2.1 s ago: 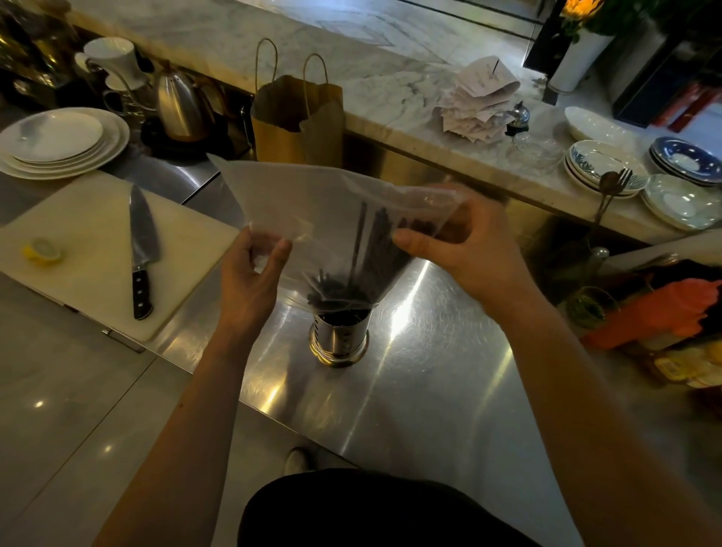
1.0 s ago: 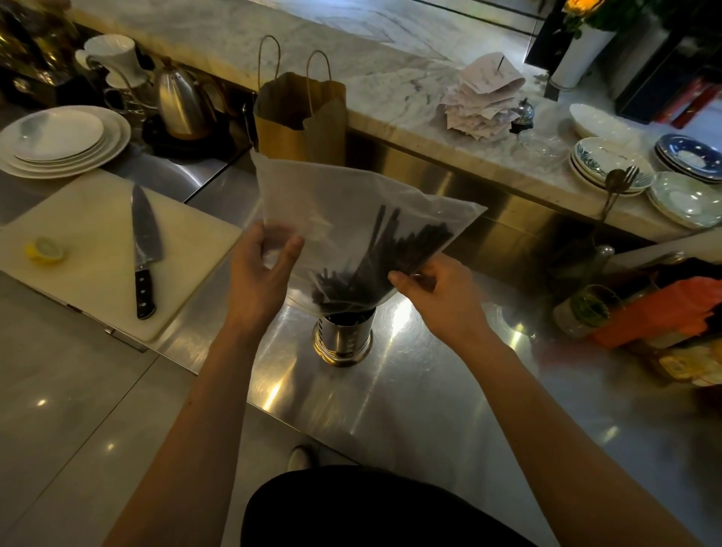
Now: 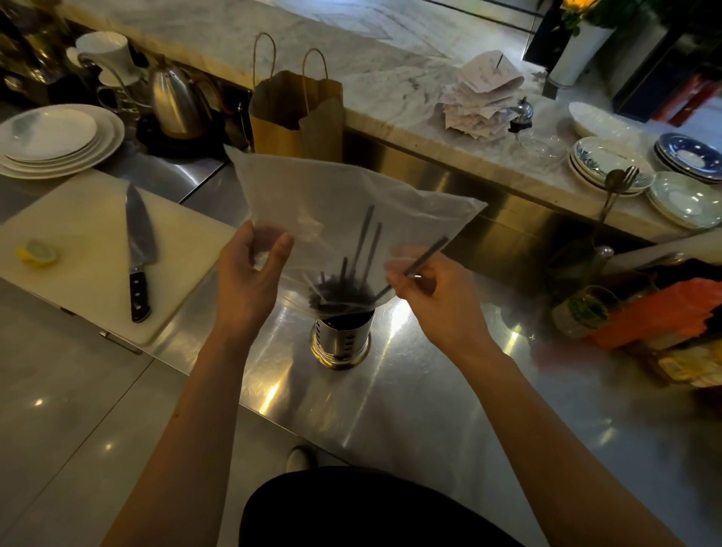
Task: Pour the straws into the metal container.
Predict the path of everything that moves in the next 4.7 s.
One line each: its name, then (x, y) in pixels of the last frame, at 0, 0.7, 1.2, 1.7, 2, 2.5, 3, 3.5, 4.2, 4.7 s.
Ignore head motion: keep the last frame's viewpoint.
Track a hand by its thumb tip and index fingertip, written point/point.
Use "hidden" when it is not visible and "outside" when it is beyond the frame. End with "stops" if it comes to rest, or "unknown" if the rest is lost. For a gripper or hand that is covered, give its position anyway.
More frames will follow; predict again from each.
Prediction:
clear plastic bag: (344, 226) (333, 217) (338, 223) (339, 211) (342, 213) (351, 230) (361, 239) (346, 237) (337, 249) (348, 210)
left hand: (287, 234)/(287, 231) (278, 236)/(280, 236) (279, 233)/(281, 232) (281, 226)/(282, 224) (283, 229)/(286, 230) (300, 250)/(302, 255) (308, 254)/(311, 263) (292, 255)/(295, 259) (282, 259)/(287, 262) (278, 236)/(270, 231)
right hand: (388, 271)/(388, 260) (399, 257)/(393, 244) (408, 253)/(393, 243) (412, 242)/(397, 239) (411, 240)/(406, 241) (428, 248)/(420, 248) (433, 252)/(428, 254) (416, 255)/(407, 254) (413, 246)/(397, 256) (446, 217)/(424, 215)

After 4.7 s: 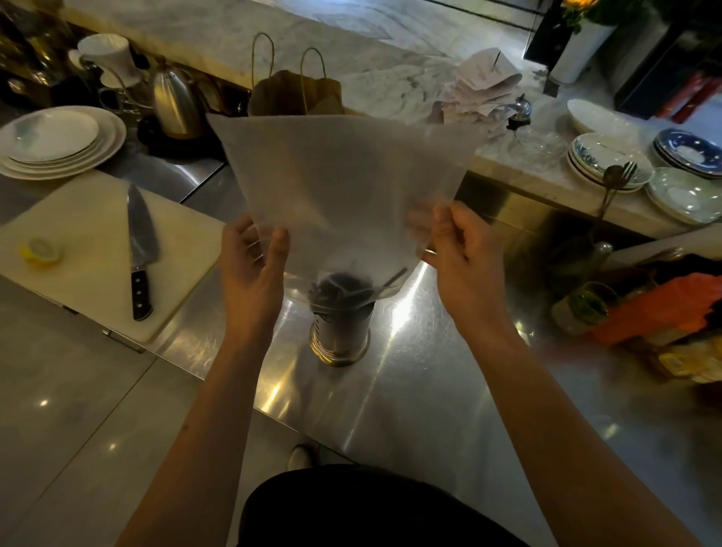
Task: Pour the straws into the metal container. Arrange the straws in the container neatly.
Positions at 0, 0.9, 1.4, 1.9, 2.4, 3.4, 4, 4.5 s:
clear plastic bag: (344, 203) (428, 183) (483, 247) (444, 324) (434, 316) stops
left hand: (276, 230)/(268, 226) (369, 321)/(326, 271) (368, 330)/(337, 277) (345, 324)/(335, 278) (342, 320)/(335, 289) (346, 282)/(342, 279) (350, 265)/(352, 250) (324, 278)/(327, 271)
right hand: (441, 210)/(419, 208) (489, 232)/(468, 229) (523, 298)/(510, 293) (471, 372)/(467, 364) (466, 382)/(485, 384) (371, 284)/(371, 277) (375, 274)/(377, 269) (369, 278)/(371, 273)

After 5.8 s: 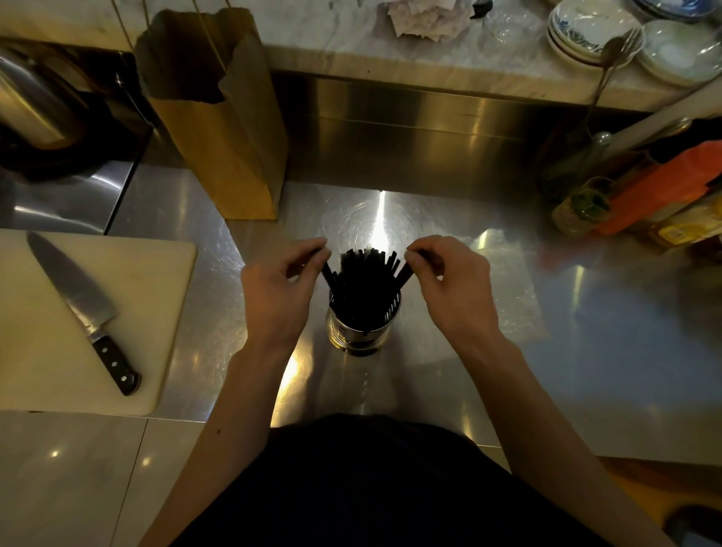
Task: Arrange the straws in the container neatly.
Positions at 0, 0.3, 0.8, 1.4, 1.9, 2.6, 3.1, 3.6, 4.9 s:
few black straws: (331, 277) (298, 261) (277, 263) (297, 233) (342, 215) (369, 195) (355, 191) (365, 198) hidden
few black straws: (402, 277) (437, 255) (458, 232) (402, 230) (389, 209) (310, 226) (291, 223) (328, 220) (381, 231)
left hand: (322, 250)/(318, 233) (263, 229)/(253, 216) (193, 253)/(189, 246) (247, 292)/(248, 287) (326, 296)/(320, 284) (358, 285)/(369, 268) (357, 258)/(375, 263) (355, 269)/(374, 278) (366, 234)/(357, 163)
right hand: (417, 252)/(413, 250) (491, 218)/(489, 213) (533, 256)/(530, 257) (463, 278)/(458, 272) (412, 274)/(414, 267) (380, 284)/(369, 267) (375, 277)/(368, 260) (380, 271)/(375, 258) (359, 244)/(344, 243)

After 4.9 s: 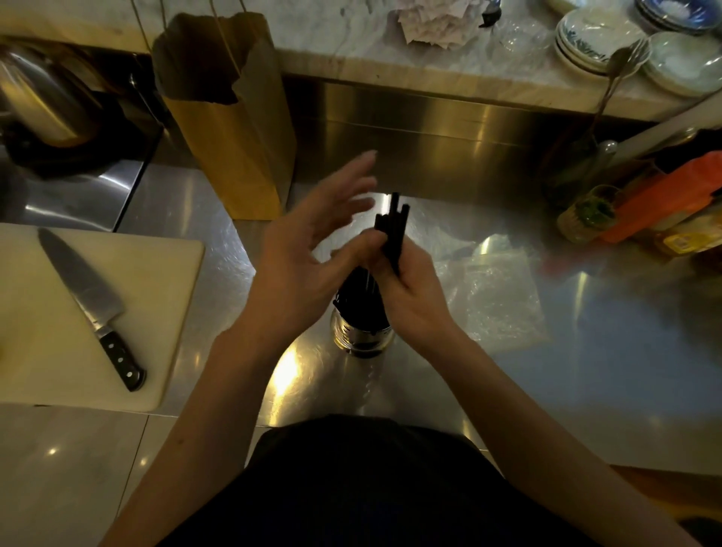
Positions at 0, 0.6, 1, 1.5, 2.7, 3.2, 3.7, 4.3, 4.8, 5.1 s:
few black straws: hidden hidden hidden hidden (440, 249) (414, 215) (349, 231) (395, 244) hidden hidden
left hand: (377, 233)/(370, 164) (367, 266)/(376, 231) (362, 293)/(330, 239) (340, 287)/(338, 265) (360, 250)/(349, 224) (387, 240)/(338, 196) (352, 188)/(374, 172) (403, 254)/(428, 260) (398, 288)/(393, 254) (379, 308)/(354, 257)
right hand: (368, 243)/(353, 243) (376, 286)/(366, 255) (405, 264)/(404, 236) (396, 267)/(395, 259) (479, 204)/(475, 189) (516, 217)/(522, 205) (419, 282)/(418, 272) (396, 237)/(382, 205) (376, 281)/(365, 269) (380, 284)/(371, 264)

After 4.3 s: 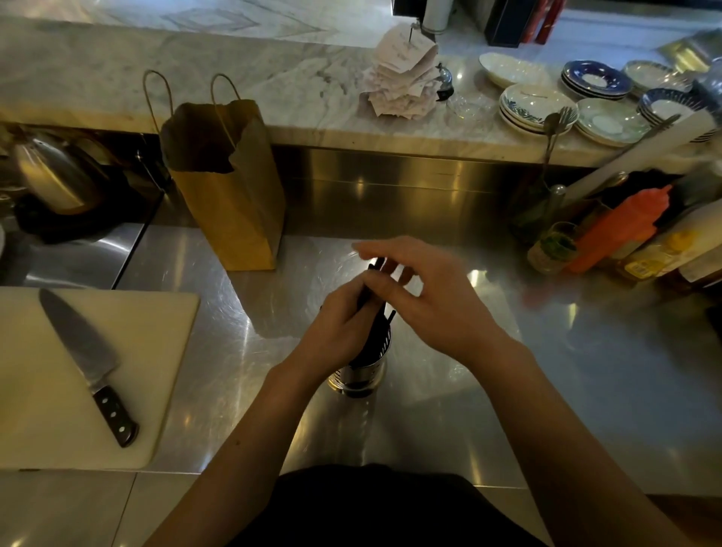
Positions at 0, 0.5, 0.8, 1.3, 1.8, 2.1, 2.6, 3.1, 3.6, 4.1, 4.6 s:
few black straws: hidden hidden hidden hidden hidden hidden hidden hidden (404, 282) (423, 257) (343, 273)
left hand: (382, 289)/(404, 293) (382, 322)/(376, 292) (367, 342)/(341, 297) (340, 335)/(328, 314) (347, 291)/(346, 280) (346, 290)/(348, 288) (347, 299)/(347, 296) (341, 295)/(345, 293) (338, 289)/(342, 277) (328, 279)/(331, 265) (325, 257)/(336, 257)
right hand: (373, 275)/(360, 249) (361, 316)/(351, 306) (365, 319)/(356, 302) (376, 325)/(365, 305) (366, 287)/(361, 281) (366, 287)/(370, 291) (372, 293)/(376, 297) (384, 291)/(374, 285) (427, 243)/(420, 242) (500, 238)/(493, 231) (418, 291)/(411, 288)

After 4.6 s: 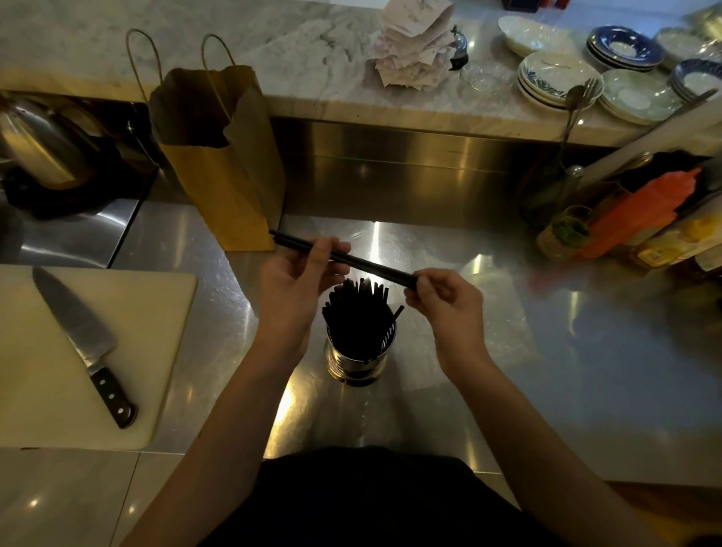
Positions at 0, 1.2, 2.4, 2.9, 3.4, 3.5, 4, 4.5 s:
few wrapped black straws: hidden (361, 273) (399, 257) (385, 262) (355, 280) (350, 278) (329, 276) hidden
left hand: (325, 242)/(336, 243) (330, 292)/(327, 273) (358, 311)/(342, 265) (345, 286)/(316, 246) (268, 234)/(294, 230) (255, 222)/(284, 219) (294, 210)/(319, 240) (366, 295)/(363, 272)
right hand: (423, 279)/(416, 276) (367, 246)/(363, 249) (473, 216)/(464, 211) (457, 262)/(448, 261) (430, 292)/(423, 291) (426, 294)/(421, 292) (410, 297)/(401, 292) (412, 301)/(402, 293)

